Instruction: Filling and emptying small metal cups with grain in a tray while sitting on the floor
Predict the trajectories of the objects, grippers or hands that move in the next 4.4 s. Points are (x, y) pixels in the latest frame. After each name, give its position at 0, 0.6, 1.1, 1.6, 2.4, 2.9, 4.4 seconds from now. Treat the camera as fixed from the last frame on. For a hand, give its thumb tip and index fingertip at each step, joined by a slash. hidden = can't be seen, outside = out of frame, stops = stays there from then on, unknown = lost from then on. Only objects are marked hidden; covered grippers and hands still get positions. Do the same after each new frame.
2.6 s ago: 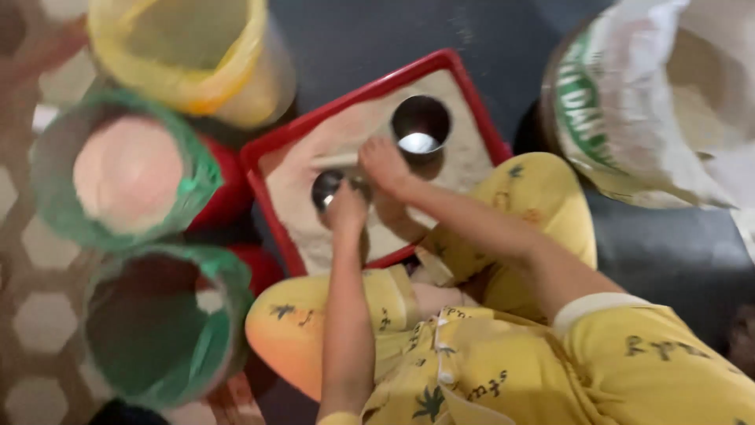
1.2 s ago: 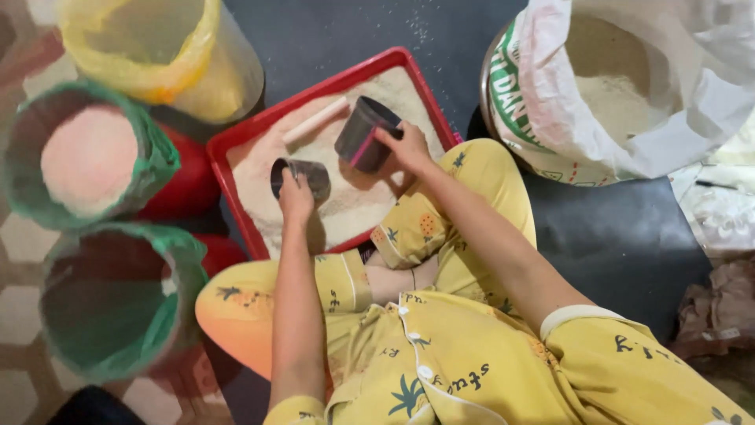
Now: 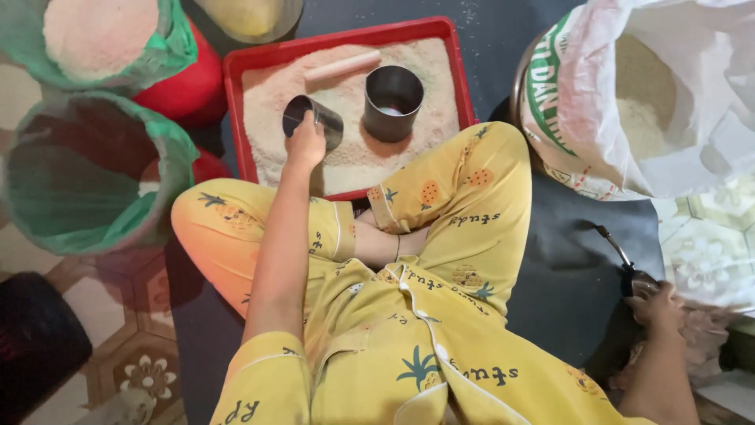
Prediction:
small shiny metal cup: (313, 123) (316, 120) (318, 124) (318, 118) (320, 110) (316, 106) (357, 94)
large dark metal cup: (393, 103) (393, 103) (393, 103) (393, 103) (371, 92) (372, 87) (417, 60)
black-framed eyeglasses: (622, 260) (577, 268) (465, 283) (335, 299) (334, 306) stops
left hand: (319, 124)/(315, 120) (325, 123)/(324, 120) (326, 125)/(323, 115) (326, 122)/(321, 114) (307, 103)/(304, 103) (302, 99)/(299, 100) (370, 110)/(369, 109)
right hand: (627, 297)/(662, 282) (624, 311)/(605, 258) (339, 344)/(308, 332) (336, 271)/(325, 259) (377, 87)/(398, 78) (384, 80)/(405, 72) (404, 79)/(447, 57)

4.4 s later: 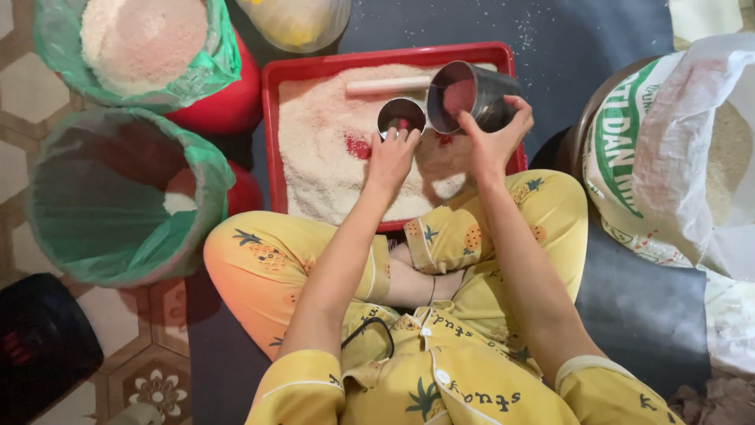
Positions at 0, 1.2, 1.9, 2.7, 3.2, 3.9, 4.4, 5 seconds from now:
small shiny metal cup: (401, 122) (400, 128) (400, 128) (399, 123) (259, 127) (14, 244) outside (200, 116)
white leveling stick: (387, 85) (393, 91) (404, 101) (395, 171) stops
left hand: (414, 141)/(413, 139) (380, 86)/(378, 83) (391, 109)/(389, 93) (416, 148)/(378, 97) (280, 146)/(191, 126) (70, 255)/outside outside (232, 135)/(165, 83)
right hand: (455, 117)/(504, 99) (451, 120)/(488, 85) (450, 121)/(486, 81) (451, 127)/(482, 82) (447, 134)/(479, 86) (448, 124)/(475, 81) (448, 127)/(475, 84) (451, 128)/(485, 80)

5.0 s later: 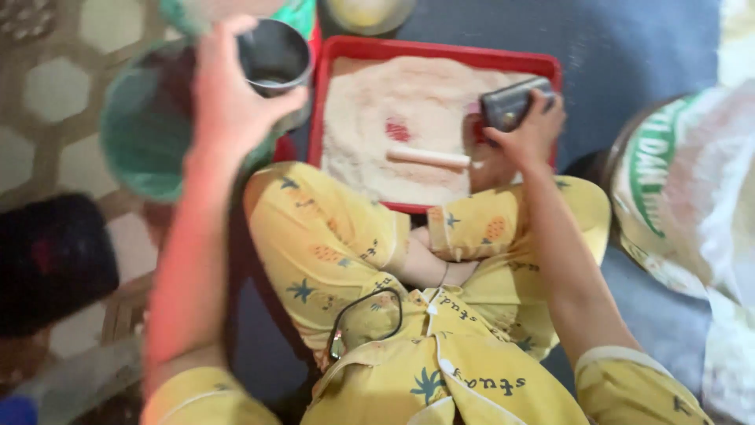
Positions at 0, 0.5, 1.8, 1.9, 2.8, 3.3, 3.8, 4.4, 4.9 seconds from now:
small shiny metal cup: (275, 65) (388, 99) (412, 92) (421, 98) (439, 127) (439, 127) (439, 127) (437, 122) (422, 106)
large dark metal cup: (517, 105) (521, 112) (500, 112) (500, 110) (494, 79) (514, 112) (529, 110) (529, 111) (524, 120)
white leveling stick: (428, 157) (428, 157) (428, 157) (428, 157) (433, 182) (441, 170) (442, 94) (433, 162) (433, 162)
left hand: (297, 91)/(253, 26) (406, 101)/(385, 88) (424, 110)/(425, 103) (430, 118)/(432, 113) (421, 164)/(424, 160) (435, 159)/(432, 159) (433, 97)/(433, 91) (441, 144)/(437, 118) (439, 134)/(410, 126)
right hand: (490, 133)/(532, 92) (489, 137)/(536, 97) (494, 114)/(536, 112) (493, 115)/(535, 112) (470, 118)/(499, 82) (488, 141)/(516, 106) (515, 113)/(568, 108) (523, 109)/(566, 114) (516, 121)/(559, 118)

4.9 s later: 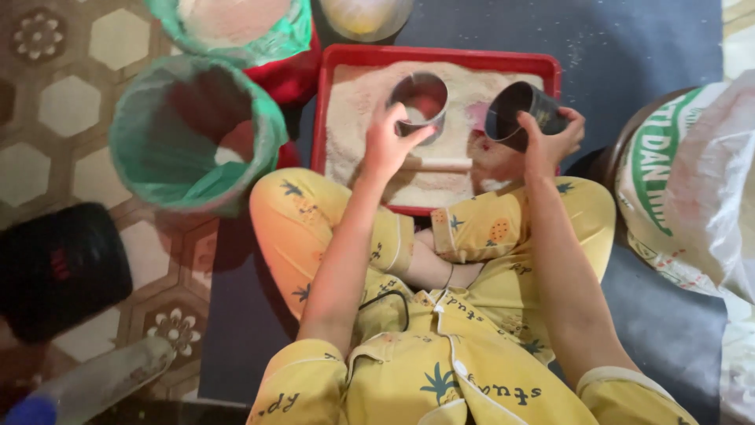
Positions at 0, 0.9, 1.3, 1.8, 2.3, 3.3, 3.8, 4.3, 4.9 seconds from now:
small shiny metal cup: (418, 104) (163, 173) (54, 126) (57, 130) (408, 87) (432, 120) stops
black-framed eyeglasses: (380, 316) (380, 316) (380, 316) (380, 316) (380, 316) (295, 351) hidden hidden hidden
left hand: (436, 132)/(406, 125) (193, 192)/(128, 136) (87, 153)/(21, 60) (106, 156)/(104, 107) (419, 127)/(388, 42) (297, 349)/(304, 320) (289, 298)/(292, 294) (335, 232)/(279, 175) (441, 163)/(441, 158)
right hand: (515, 117)/(560, 112) (519, 109)/(554, 100) (520, 111)/(555, 101) (515, 113)/(550, 104) (503, 120)/(542, 107) (489, 125)/(528, 105) (490, 130)/(530, 108) (488, 139)/(528, 106) (495, 132)/(538, 108)

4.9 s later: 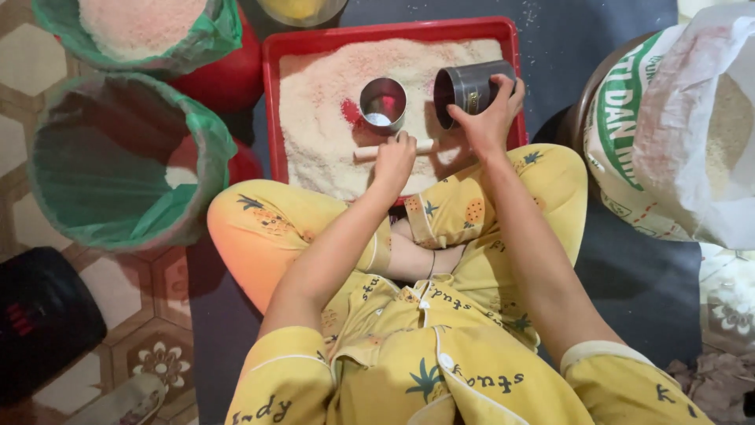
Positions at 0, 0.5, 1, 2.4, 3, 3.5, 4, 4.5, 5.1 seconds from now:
large dark metal cup: (474, 93) (472, 96) (474, 88) (457, 97) (425, 63) (444, 75) (470, 98) (476, 92) (474, 93)
white leveling stick: (395, 150) (387, 111) (315, 91) (315, 91) (313, 83) (314, 81) (330, 83) (385, 83) (397, 153)
left hand: (404, 147)/(403, 143) (377, 126)/(376, 114) (407, 122)/(396, 104) (395, 115)/(398, 116) (345, 93)/(342, 82) (317, 98)/(303, 92) (329, 97)/(322, 96) (373, 94)/(373, 79) (397, 138)/(392, 126)
right hand: (452, 110)/(491, 79) (446, 114)/(489, 82) (449, 114)/(485, 77) (454, 101)/(495, 95) (404, 103)/(428, 65) (423, 113)/(438, 85) (444, 111)/(493, 81) (458, 99)/(506, 80) (455, 97)/(505, 81)

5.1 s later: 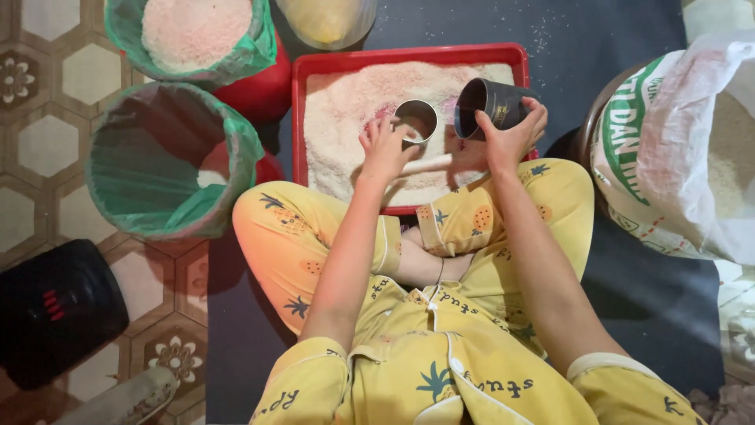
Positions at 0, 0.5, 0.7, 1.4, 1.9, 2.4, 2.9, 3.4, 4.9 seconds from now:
small shiny metal cup: (414, 123) (412, 119) (383, 105) (116, 232) (40, 173) outside (315, 105) (381, 135) outside
large dark metal cup: (493, 110) (490, 114) (486, 115) (487, 112) (484, 115) (484, 117) (489, 119) (471, 110) (480, 111)
left hand: (418, 150)/(413, 139) (434, 139)/(394, 100) (414, 113)/(356, 90) (163, 221)/(74, 201) (109, 197)/(74, 131) (74, 166)/(68, 118) (333, 143)/(316, 70) (390, 157)/(379, 130) (424, 163)/(414, 146)
right hand: (474, 113)/(523, 99) (475, 118)/(519, 102) (475, 118)/(519, 101) (483, 113)/(523, 97) (478, 116)/(517, 97) (475, 119)/(515, 99) (474, 122)/(515, 101) (490, 107)/(498, 110) (734, 141)/outside

